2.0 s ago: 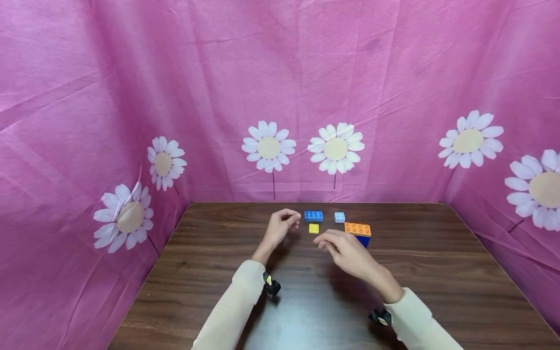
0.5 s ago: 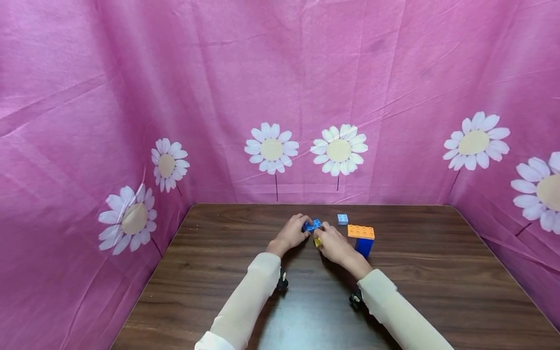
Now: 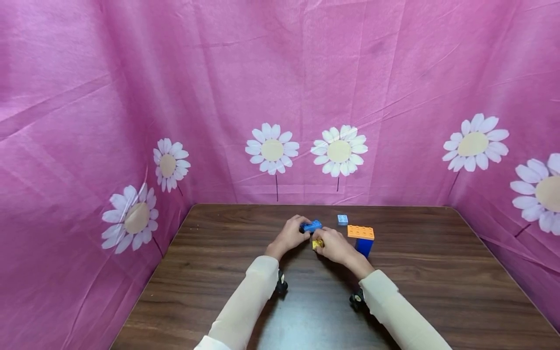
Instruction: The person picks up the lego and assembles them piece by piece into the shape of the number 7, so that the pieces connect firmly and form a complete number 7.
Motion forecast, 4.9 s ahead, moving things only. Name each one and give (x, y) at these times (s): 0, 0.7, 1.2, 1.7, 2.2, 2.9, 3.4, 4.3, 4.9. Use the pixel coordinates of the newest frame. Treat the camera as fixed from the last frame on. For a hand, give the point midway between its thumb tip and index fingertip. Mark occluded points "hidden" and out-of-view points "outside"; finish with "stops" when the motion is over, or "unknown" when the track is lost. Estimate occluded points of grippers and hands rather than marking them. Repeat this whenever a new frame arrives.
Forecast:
long sky-blue lego brick: (312, 227) (311, 224) (313, 216) (310, 212) (311, 211) (312, 215) (313, 218) (316, 220) (320, 222)
small yellow lego plate: (317, 244) (313, 236) (309, 233) (308, 225) (306, 219) (306, 221) (307, 223) (309, 224) (311, 229)
left hand: (317, 230) (313, 220) (313, 217) (308, 215) (312, 219) (311, 218) (312, 220) (315, 223) (320, 220)
right hand: (321, 248) (319, 238) (314, 233) (317, 224) (317, 221) (318, 218) (317, 221) (320, 223) (323, 225)

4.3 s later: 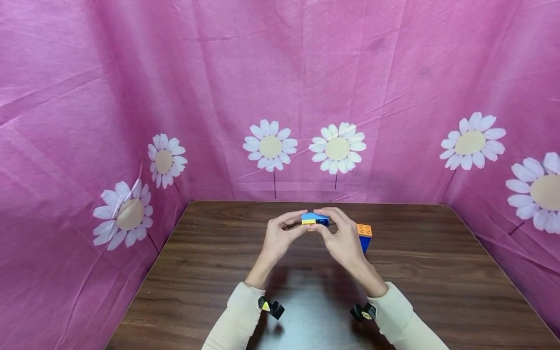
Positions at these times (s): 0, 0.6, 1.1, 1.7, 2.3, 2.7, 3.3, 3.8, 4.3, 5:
long sky-blue lego brick: (315, 218) (319, 220) (314, 223) (312, 223) (323, 224) (331, 223) (339, 220) (346, 224) (349, 225) (349, 230)
small yellow lego plate: (308, 222) (310, 227) hidden hidden hidden hidden hidden hidden hidden (340, 235)
left hand: (314, 221) (319, 217) (329, 224) (327, 224) (338, 226) (346, 224) (356, 221) (362, 226) (365, 220) (368, 227)
right hand: (319, 221) (322, 223) (326, 228) (362, 223) (367, 232) stops

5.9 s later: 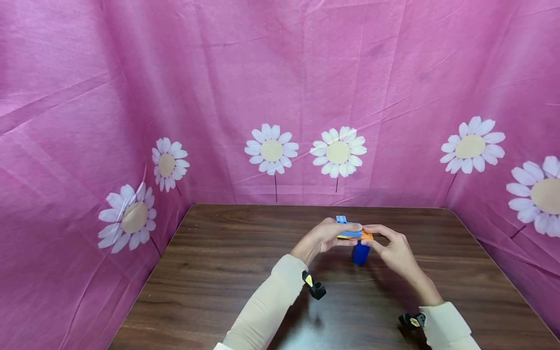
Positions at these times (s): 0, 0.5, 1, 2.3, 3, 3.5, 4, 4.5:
long sky-blue lego brick: (350, 233) (350, 234) (350, 233) (347, 227) (339, 229) (322, 232) (313, 233) (313, 233)
dark blue lego column with orange plate: (361, 249) (360, 249) (361, 249) (361, 248) (353, 249) (338, 249) (330, 250) (331, 251)
left hand: (367, 230) (368, 230) (367, 230) (364, 228) (355, 232) (338, 234) (329, 236) (329, 237)
right hand: (370, 237) (370, 237) (369, 237) (370, 237) (359, 238) (350, 231) (351, 217) (351, 217)

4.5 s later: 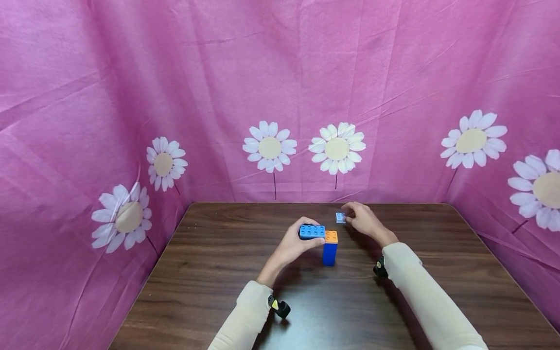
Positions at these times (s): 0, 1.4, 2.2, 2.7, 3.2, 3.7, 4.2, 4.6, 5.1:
small pale blue lego brick: (340, 218) (339, 223) (338, 220) (336, 218) (332, 220) (328, 226) stops
right hand: (350, 215) (346, 224) (344, 222) (342, 220) (337, 222) (334, 228) stops

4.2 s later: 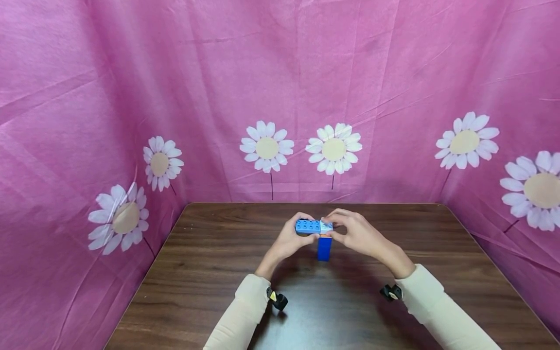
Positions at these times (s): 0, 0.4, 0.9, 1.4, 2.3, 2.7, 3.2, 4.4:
left hand: (323, 230) (322, 230) (323, 230) (322, 230) (322, 230) (323, 230) (323, 229) (308, 227)

